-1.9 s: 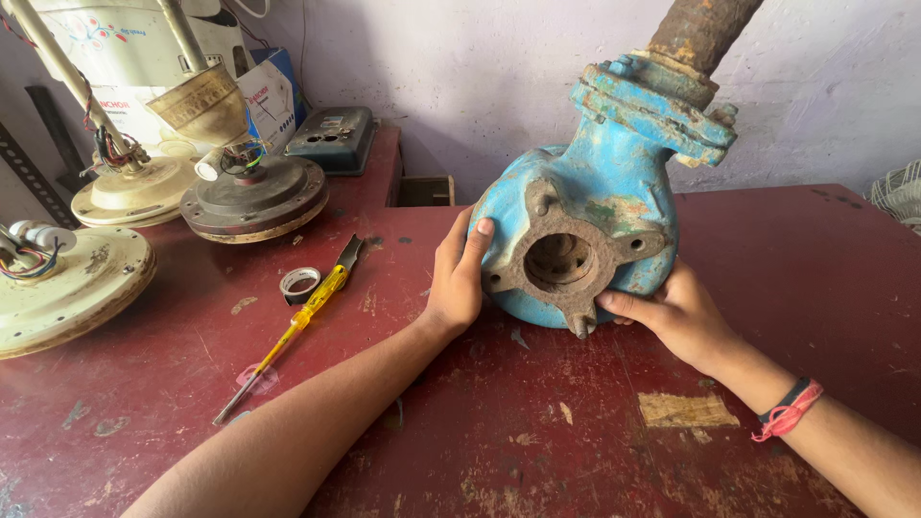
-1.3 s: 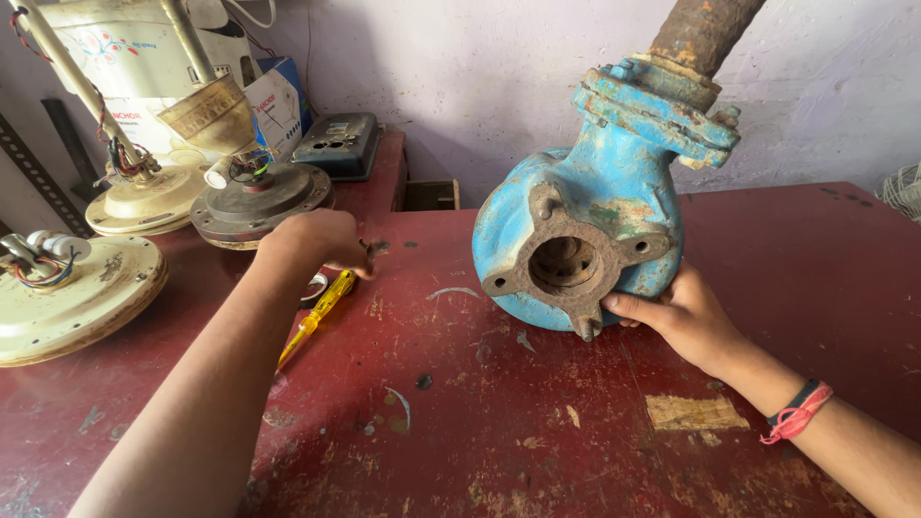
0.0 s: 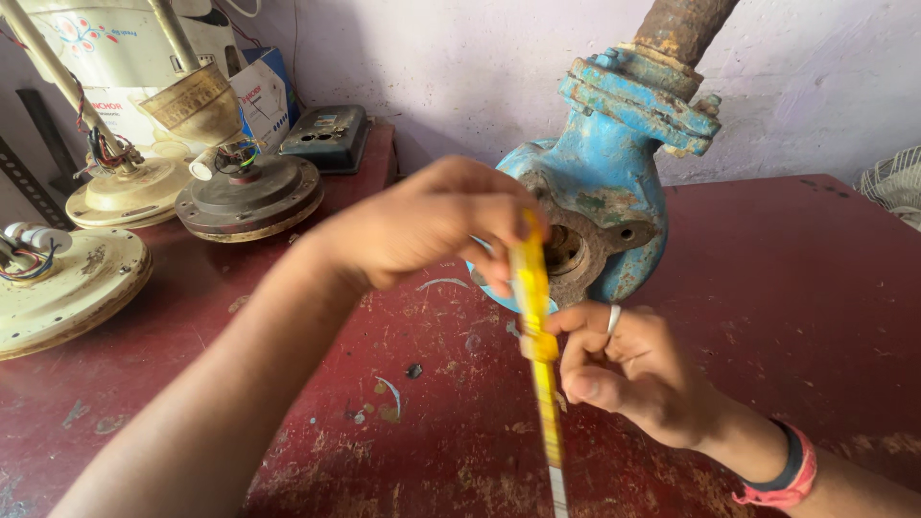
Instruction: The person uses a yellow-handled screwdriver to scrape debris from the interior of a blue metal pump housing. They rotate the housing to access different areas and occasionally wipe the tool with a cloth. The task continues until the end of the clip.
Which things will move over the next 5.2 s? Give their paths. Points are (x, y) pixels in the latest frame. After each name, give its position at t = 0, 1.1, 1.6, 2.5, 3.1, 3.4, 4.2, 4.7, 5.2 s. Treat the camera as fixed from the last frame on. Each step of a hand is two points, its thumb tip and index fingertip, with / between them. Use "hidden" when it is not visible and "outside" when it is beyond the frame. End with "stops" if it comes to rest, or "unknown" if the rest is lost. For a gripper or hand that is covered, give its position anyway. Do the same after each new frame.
yellow-handled screwdriver: (538, 345) (696, 280) (696, 272) (656, 309) (627, 316) (629, 318) (640, 318) (675, 307) (677, 308)
left hand: (523, 229)/(538, 240) (482, 236)/(477, 206) (481, 231)/(480, 209) stops
right hand: (575, 376)/(548, 345) (670, 270)/(658, 274) (675, 260)/(665, 270) (615, 295)/(605, 275) (593, 311)/(589, 289) (594, 311)/(591, 288) (601, 307)/(595, 294) (639, 303)/(629, 294) (637, 302)/(627, 297)

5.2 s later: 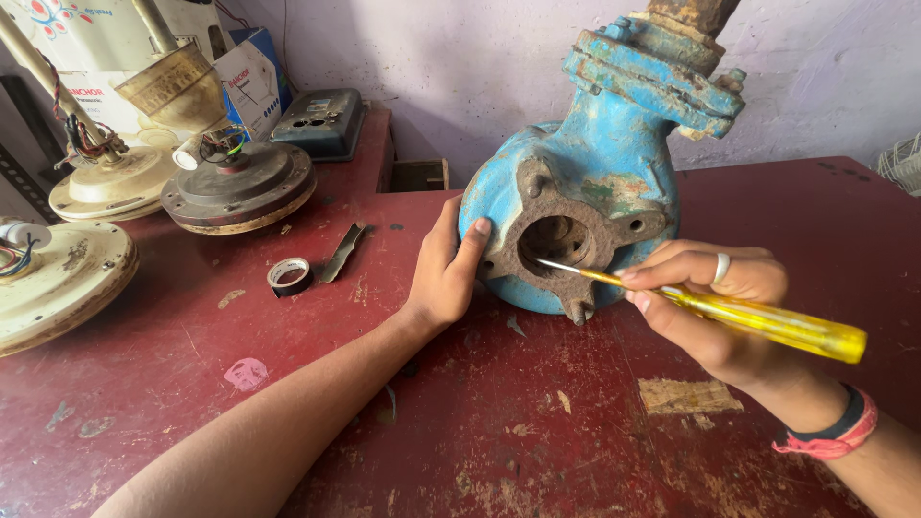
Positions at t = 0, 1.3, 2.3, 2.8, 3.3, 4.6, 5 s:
yellow-handled screwdriver: (688, 299) (676, 311) (670, 318) (666, 312) (659, 312) (650, 299) (661, 297)
right hand: (643, 292)/(632, 287) (629, 297)/(623, 292) (631, 304)/(623, 298) (628, 301)/(623, 295) (618, 302)/(610, 289) (609, 290)/(602, 278) (613, 287)/(616, 271)

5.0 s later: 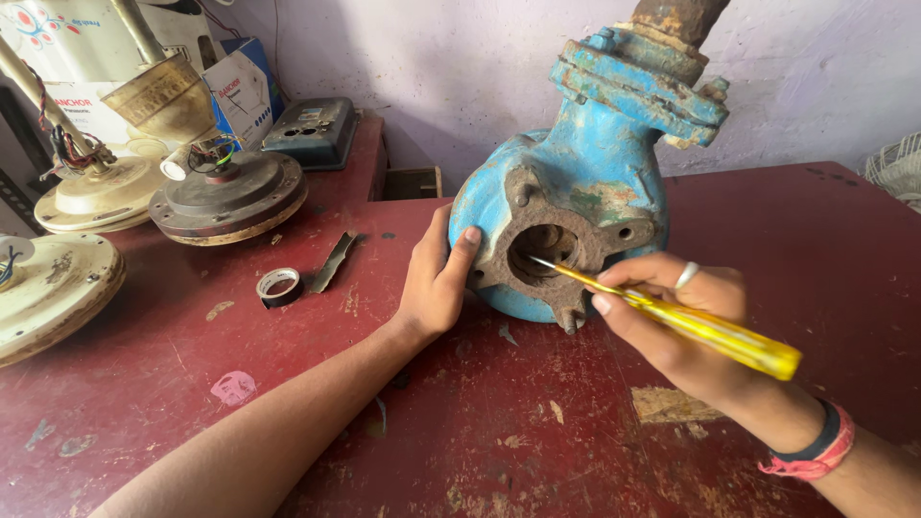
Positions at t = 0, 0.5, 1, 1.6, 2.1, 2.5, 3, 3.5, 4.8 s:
yellow-handled screwdriver: (651, 307) (661, 316) (661, 315) (663, 312) (676, 286) (678, 284) (679, 285) (672, 300) (651, 331)
right hand: (603, 297)/(605, 281) (623, 303)/(607, 289) (619, 303)/(605, 286) (621, 295)/(607, 279) (632, 269)/(610, 264) (638, 268)/(616, 262) (638, 289)/(617, 275) (637, 293)/(618, 286) (608, 311)/(602, 302)

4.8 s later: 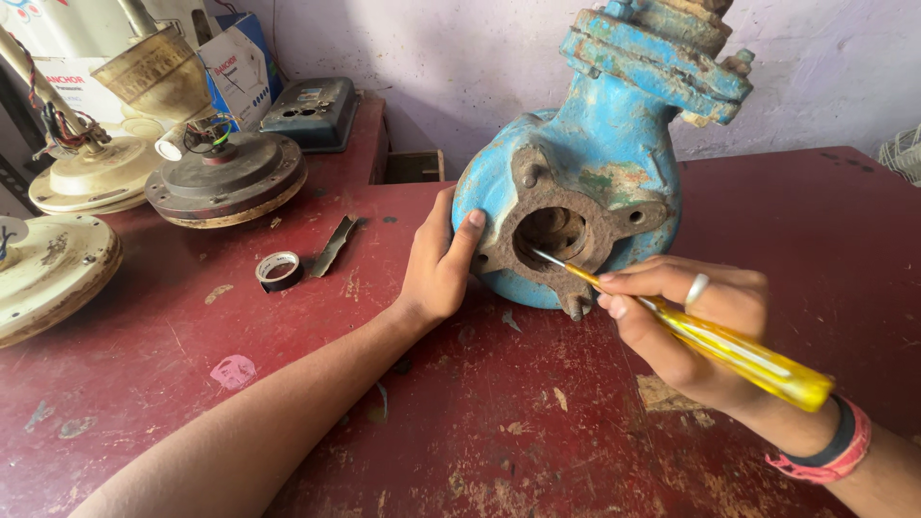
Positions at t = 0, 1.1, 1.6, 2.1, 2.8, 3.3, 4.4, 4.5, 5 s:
yellow-handled screwdriver: (665, 317) (683, 323) (722, 294) (693, 297) (711, 278) (710, 276) (703, 294) stops
left hand: (475, 210)/(474, 188) (474, 211)/(473, 189) (475, 211)/(474, 190) (476, 212)/(475, 189) (475, 211)/(474, 189) (476, 210)/(477, 190) (596, 431)/(590, 390) (605, 457)/(611, 412) (607, 436)/(651, 373)
right hand: (619, 295)/(613, 286) (636, 302)/(623, 300) (659, 291)/(639, 285) (642, 292)/(627, 289) (652, 274)/(629, 263) (649, 260)/(624, 261) (646, 275)/(625, 275) stops

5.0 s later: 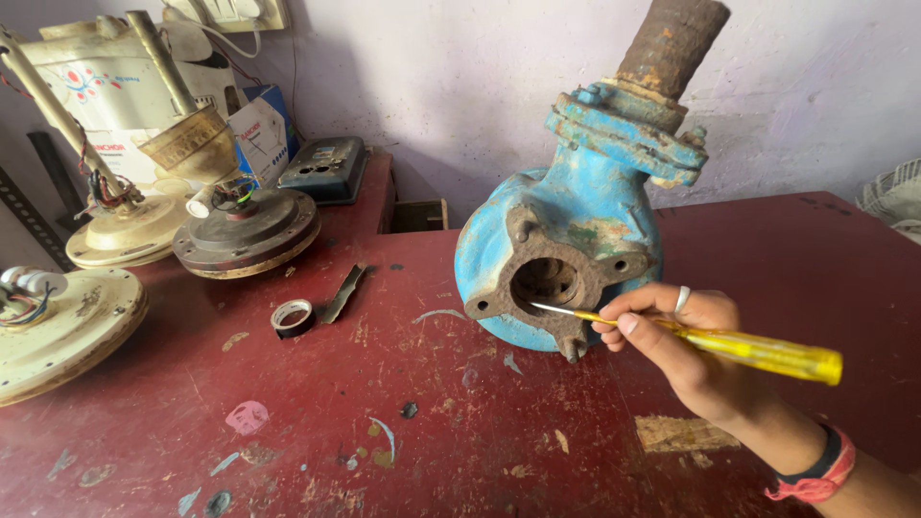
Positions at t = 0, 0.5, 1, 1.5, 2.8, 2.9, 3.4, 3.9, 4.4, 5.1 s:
yellow-handled screwdriver: (679, 334) (665, 330) (662, 332) (644, 347) (631, 349) (639, 353) (657, 340) (648, 339) (643, 343) (658, 346)
left hand: (558, 468)/(579, 415) (469, 260)/(451, 216) (471, 263)/(470, 236) (471, 263)/(472, 236) (348, 184)/(348, 158) (446, 224)/(438, 197) (476, 268)/(467, 238) (474, 266)/(468, 242) (476, 266)/(467, 241) (468, 256)/(468, 235)
right hand: (625, 318)/(606, 317) (622, 318)/(601, 308) (622, 317)/(597, 293) (605, 337)/(590, 318) (593, 339)/(574, 304) (594, 343)/(576, 311) (610, 320)/(596, 299) (606, 324)/(590, 301) (597, 330)/(582, 310) (609, 328)/(594, 314)

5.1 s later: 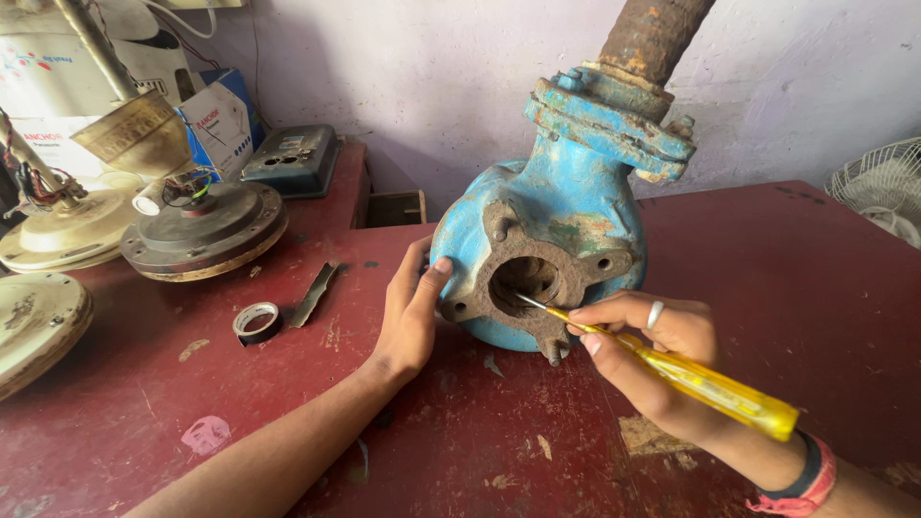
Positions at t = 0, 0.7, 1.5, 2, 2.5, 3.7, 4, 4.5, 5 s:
left hand: (444, 257)/(445, 233) (442, 253)/(450, 225) (444, 254)/(453, 223) (449, 257)/(448, 222) (455, 266)/(435, 211) (455, 262)/(449, 225) stops

